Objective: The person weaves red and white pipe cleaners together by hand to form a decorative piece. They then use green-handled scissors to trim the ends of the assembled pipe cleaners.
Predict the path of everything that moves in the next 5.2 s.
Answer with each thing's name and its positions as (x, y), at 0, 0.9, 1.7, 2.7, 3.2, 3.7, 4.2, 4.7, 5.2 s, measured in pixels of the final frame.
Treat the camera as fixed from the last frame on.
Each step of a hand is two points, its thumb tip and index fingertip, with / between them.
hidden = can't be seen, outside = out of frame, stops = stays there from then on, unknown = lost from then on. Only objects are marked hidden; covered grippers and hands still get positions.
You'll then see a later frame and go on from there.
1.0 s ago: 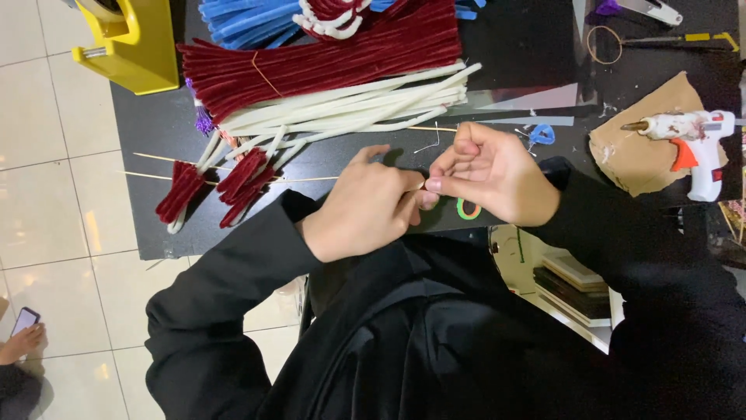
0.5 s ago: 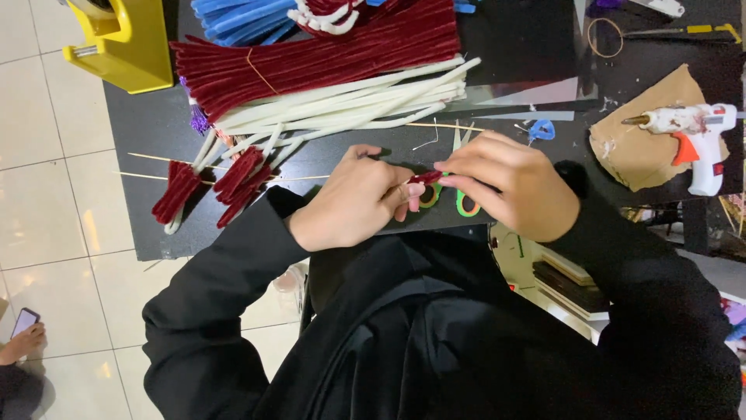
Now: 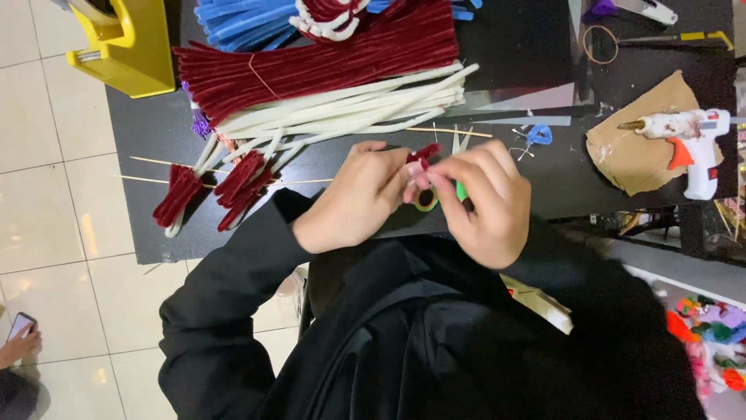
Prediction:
red and white woven pipe cleaner petal: (417, 161) (409, 184) (410, 179) (426, 199) (405, 219) (401, 216) (405, 182) (398, 209) (415, 193)
left hand: (420, 163)/(412, 195) (401, 186)/(386, 205) (409, 189)/(398, 219) (405, 203)/(404, 229) (424, 207)/(420, 237) (421, 196)/(427, 229) (424, 189)/(420, 169) (410, 184)/(414, 186) (414, 179)/(417, 170)
right hand: (433, 171)/(429, 169) (409, 167)/(416, 178) (418, 181)/(418, 184) (430, 199)/(434, 203) (434, 199)/(438, 166) (432, 195)/(444, 177) (431, 175)/(476, 176) (423, 177)/(458, 183) (424, 175)/(427, 170)

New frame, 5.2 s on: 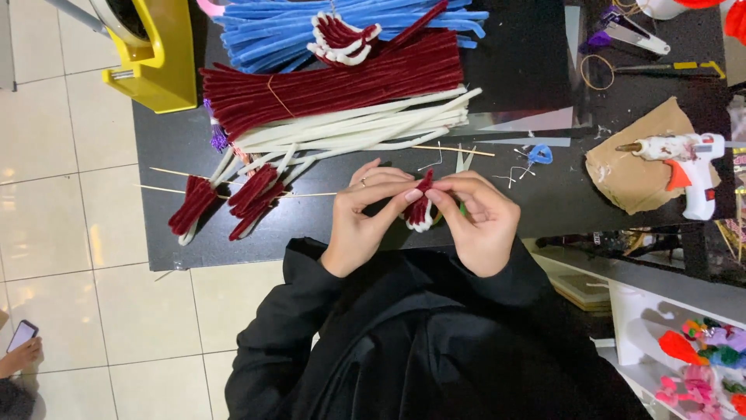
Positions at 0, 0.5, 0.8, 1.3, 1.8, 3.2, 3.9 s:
red and white woven pipe cleaner petal: (418, 207) (419, 202) (424, 204) (423, 201) (420, 218) (403, 160) (413, 156)
left hand: (418, 193)/(421, 185) (418, 192)/(416, 187) (423, 189)/(417, 186) (423, 181)/(421, 168) (425, 196)/(423, 180) (412, 182)/(403, 177) (410, 186)/(408, 179)
right hand: (427, 190)/(431, 185) (423, 188)/(425, 186) (422, 184)/(422, 189) (427, 173)/(428, 170) (414, 187)/(416, 175) (414, 197)/(421, 178) (415, 183)/(416, 185)

